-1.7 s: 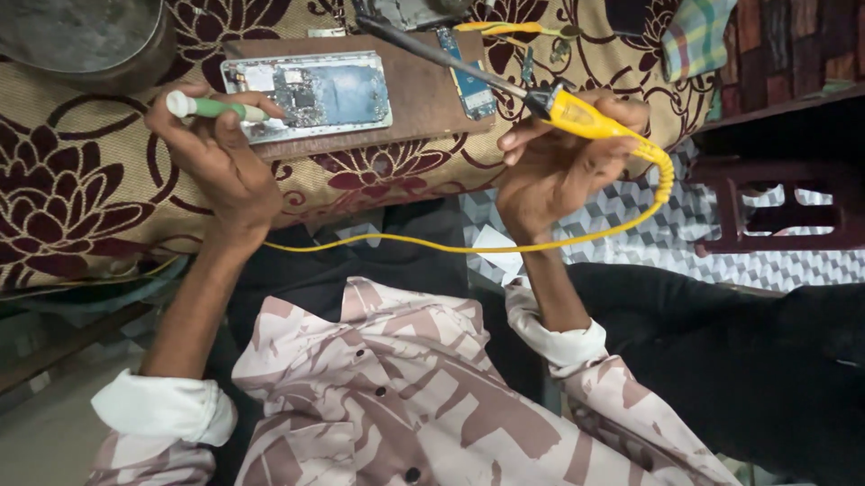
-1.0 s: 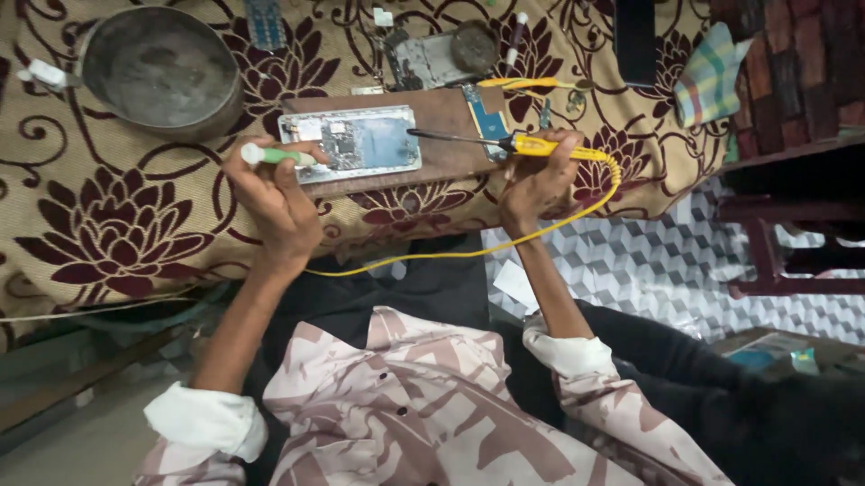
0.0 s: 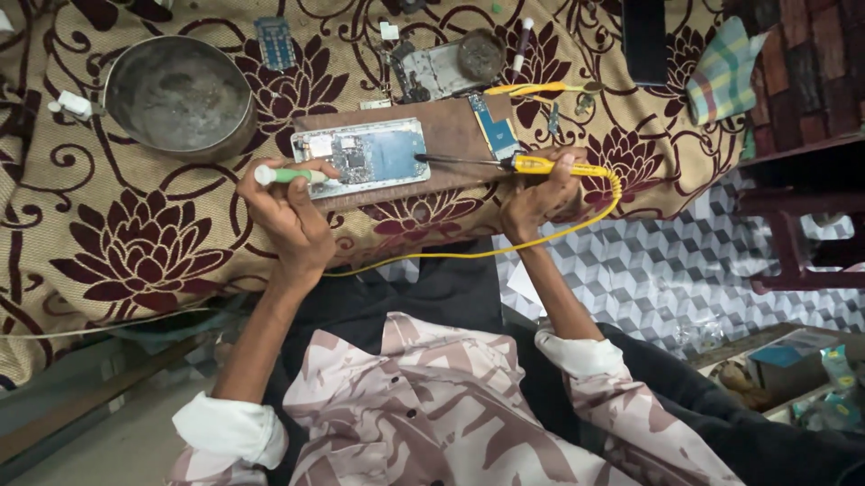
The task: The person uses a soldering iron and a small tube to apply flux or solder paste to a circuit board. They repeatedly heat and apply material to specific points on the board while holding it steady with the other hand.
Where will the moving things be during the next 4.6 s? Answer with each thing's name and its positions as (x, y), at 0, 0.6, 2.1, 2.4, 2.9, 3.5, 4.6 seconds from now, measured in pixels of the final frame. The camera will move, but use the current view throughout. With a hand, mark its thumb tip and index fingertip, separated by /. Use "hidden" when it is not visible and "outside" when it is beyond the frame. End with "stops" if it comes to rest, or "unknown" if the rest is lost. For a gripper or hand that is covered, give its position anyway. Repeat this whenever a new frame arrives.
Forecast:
yellow soldering iron: (524, 163) (524, 161) (568, 86) (558, 82) (546, 85) (550, 84) (539, 91)
right hand: (575, 157)/(555, 160) (571, 153)/(561, 156) (597, 91)/(588, 103) (582, 82)/(569, 95) (571, 80)/(561, 95) (580, 81)/(566, 96) (565, 89)/(551, 97)

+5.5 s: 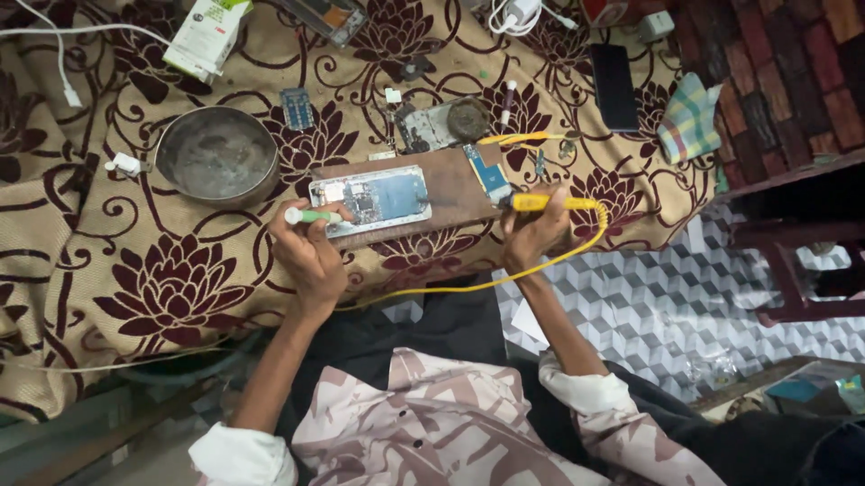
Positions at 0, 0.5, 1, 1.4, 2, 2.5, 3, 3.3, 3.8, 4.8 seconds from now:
yellow soldering iron: (522, 203) (519, 208) (514, 213) (516, 212) (516, 208) (518, 207) (516, 211) (514, 209) (498, 213) (474, 181)
right hand: (569, 192)/(536, 193) (558, 201)/(531, 203) (554, 200)/(531, 207) (553, 198)/(532, 206) (552, 196)/(531, 203) (559, 197)/(533, 207) (555, 198)/(530, 206) (551, 196)/(533, 207) (531, 194)/(526, 212) (462, 165)/(490, 166)

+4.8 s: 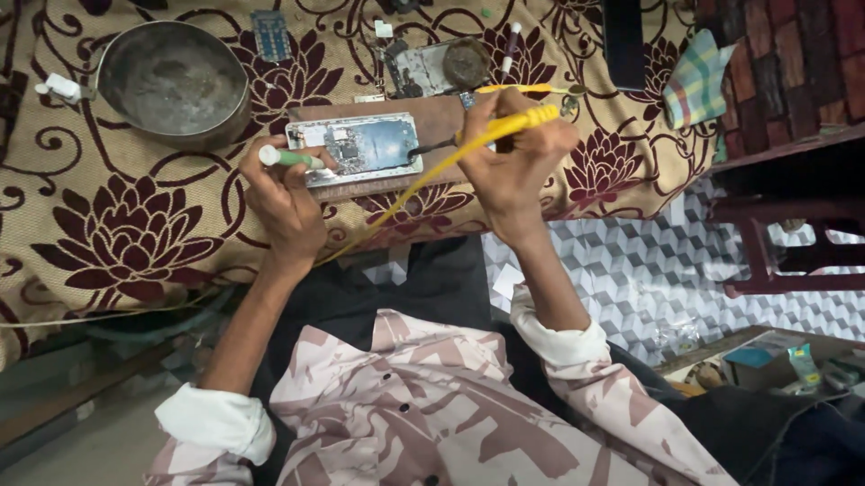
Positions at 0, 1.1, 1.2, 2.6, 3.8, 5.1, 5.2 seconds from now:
yellow soldering iron: (489, 131) (492, 132) (491, 133) (569, 100) (526, 88) (539, 86) (538, 83)
right hand: (475, 111)/(510, 114) (491, 109)/(506, 116) (489, 108)/(502, 135) (612, 91)/(587, 111) (553, 76)/(540, 93) (569, 68)/(552, 85) (567, 69)/(550, 85)

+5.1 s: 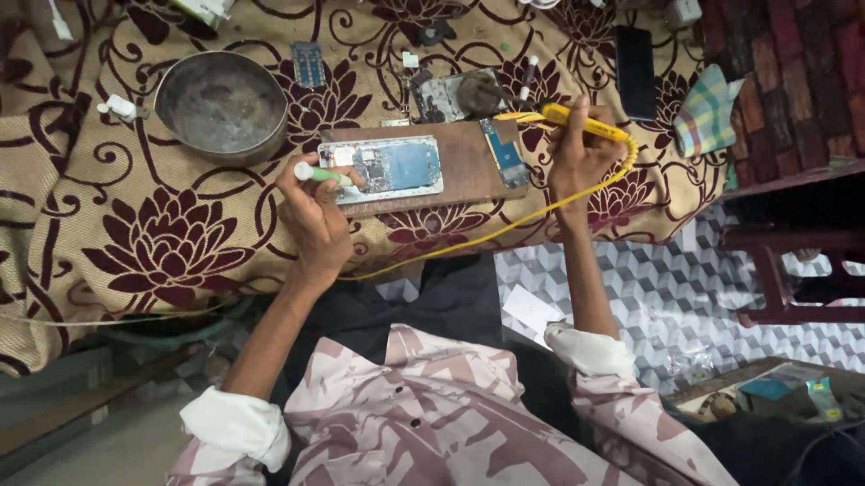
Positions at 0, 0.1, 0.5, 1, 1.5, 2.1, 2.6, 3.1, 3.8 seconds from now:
yellow soldering iron: (554, 113) (553, 111) (542, 115) (542, 123) (544, 122) (526, 159) (494, 170) (491, 175) (490, 179)
right hand: (583, 98)/(566, 113) (581, 98)/(565, 113) (567, 103)/(550, 111) (568, 113)/(549, 123) (562, 115)/(545, 122) (560, 154)/(534, 153) (516, 168)/(505, 161) (518, 163)/(500, 167) (515, 163)/(501, 173)

